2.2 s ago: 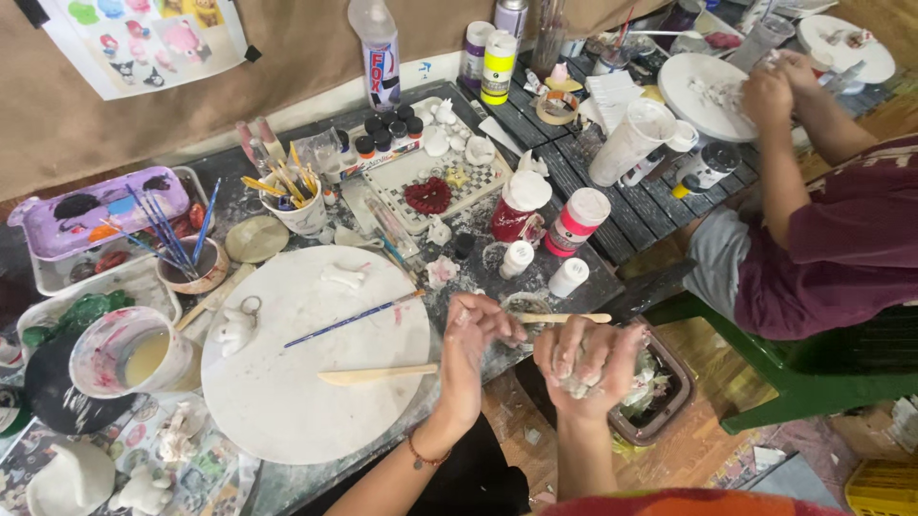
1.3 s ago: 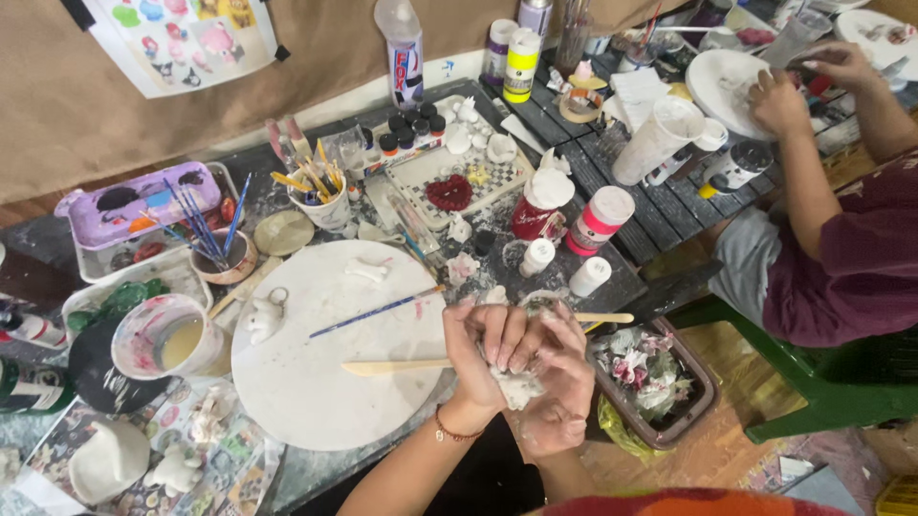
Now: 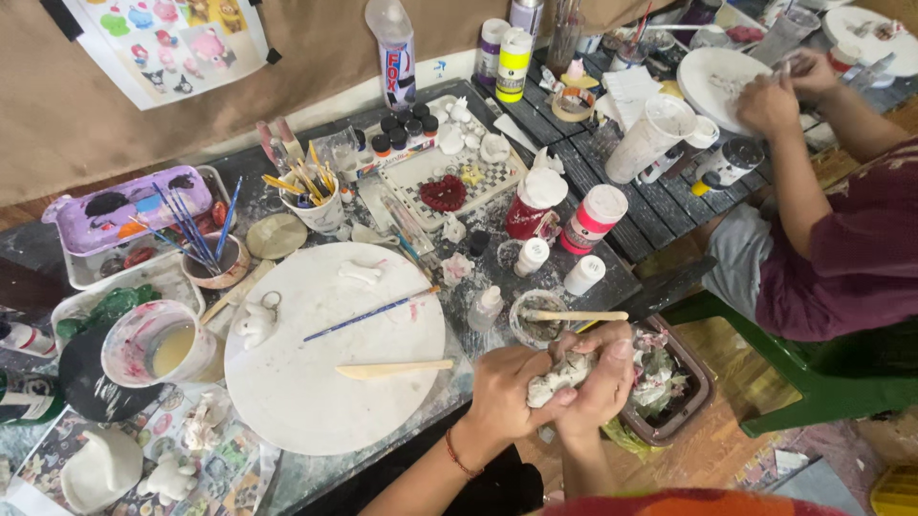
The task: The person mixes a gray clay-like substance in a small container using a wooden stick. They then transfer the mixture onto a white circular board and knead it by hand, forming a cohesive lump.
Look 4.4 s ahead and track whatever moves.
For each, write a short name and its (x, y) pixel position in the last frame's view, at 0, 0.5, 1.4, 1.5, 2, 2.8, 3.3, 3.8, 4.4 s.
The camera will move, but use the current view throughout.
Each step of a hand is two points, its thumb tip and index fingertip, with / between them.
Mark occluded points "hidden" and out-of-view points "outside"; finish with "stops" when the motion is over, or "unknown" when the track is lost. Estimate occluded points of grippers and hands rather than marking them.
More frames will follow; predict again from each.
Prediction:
gray clay lump: (562, 376) (537, 364) (560, 366) (564, 380) (501, 384) (480, 361) (474, 341) (498, 360) (512, 377)
left hand: (578, 393)/(546, 375) (531, 359)/(519, 372) (490, 341)/(482, 306) (487, 338)/(497, 317) (473, 324)/(476, 355) (461, 337)/(487, 349) (447, 302)/(482, 337) (483, 331)/(436, 279) (529, 393)/(502, 303)
right hand: (621, 351)/(586, 354) (576, 366)/(576, 340) (557, 340)/(561, 341) (545, 355)/(558, 361) (495, 406)/(526, 317) (466, 380)/(547, 279) (485, 394)/(524, 275) (475, 365)/(462, 322) (503, 354)/(515, 351)

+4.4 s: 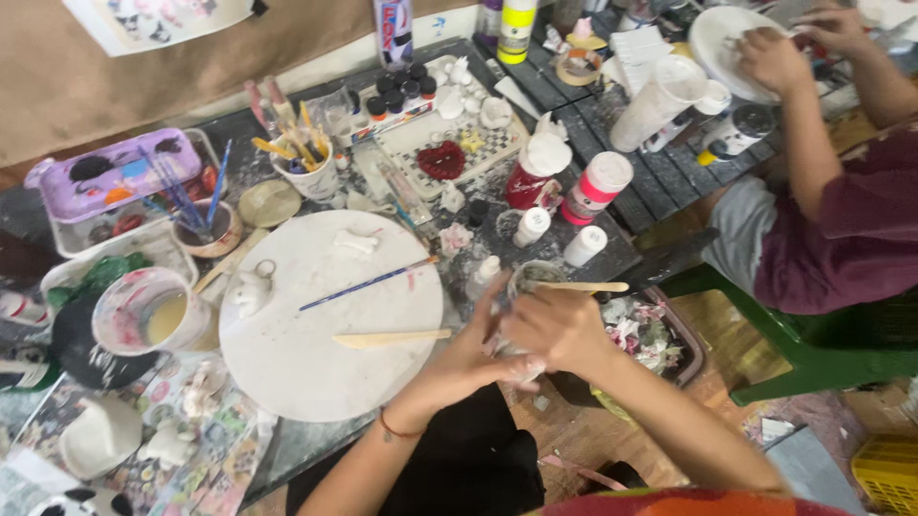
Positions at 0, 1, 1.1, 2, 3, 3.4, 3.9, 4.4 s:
gray clay lump: (514, 348) (503, 319) (500, 311) (542, 328) (466, 302) (500, 296) (567, 300) (528, 334)
left hand: (530, 364)/(504, 275) (529, 339)/(524, 342) (519, 329)/(518, 337) (566, 406)/(555, 282) (436, 275)/(466, 301) (417, 277)/(449, 231) (455, 311)/(443, 237) (462, 320)/(440, 250)
right hand: (504, 325)/(517, 323) (524, 306)/(524, 287) (514, 291)/(515, 277) (643, 284)/(625, 207) (501, 353)/(509, 277) (503, 276)/(500, 290) (631, 277)/(587, 294) (545, 298)/(534, 314)

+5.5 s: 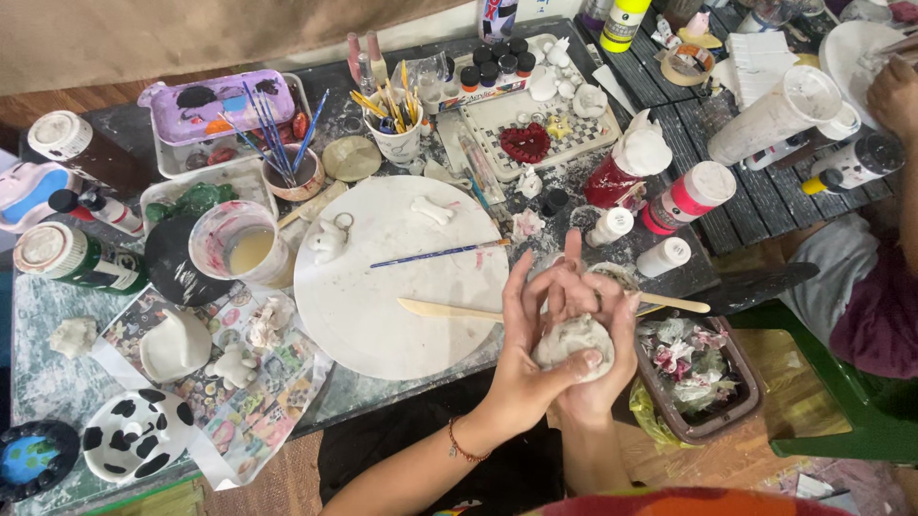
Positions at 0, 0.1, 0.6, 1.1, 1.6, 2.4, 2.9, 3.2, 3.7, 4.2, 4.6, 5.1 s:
gray clay lump: (575, 347) (576, 348) (501, 331) (451, 312) (428, 338) (397, 373) (386, 351) (353, 332) (411, 347) (655, 356) (547, 368) (524, 376)
left hand: (597, 364)/(529, 256) (597, 359)/(534, 256) (482, 285)/(503, 304) (418, 326)/(468, 294) (425, 386)/(475, 331) (419, 402)/(425, 329) (432, 364)/(367, 276) (393, 315)/(382, 321) (328, 330)/(437, 291) (460, 308)/(487, 258) (507, 324)/(579, 324) (529, 323)/(513, 360)
right hand: (641, 305)/(589, 282) (645, 301)/(593, 278) (605, 319)/(574, 286) (442, 362)/(443, 252) (458, 325)/(435, 318) (464, 288)/(449, 281) (475, 327)/(429, 249) (456, 325)/(442, 254) (382, 367)/(399, 323) (719, 348)/(649, 362) (536, 438)/(541, 385) (586, 430)/(570, 398)

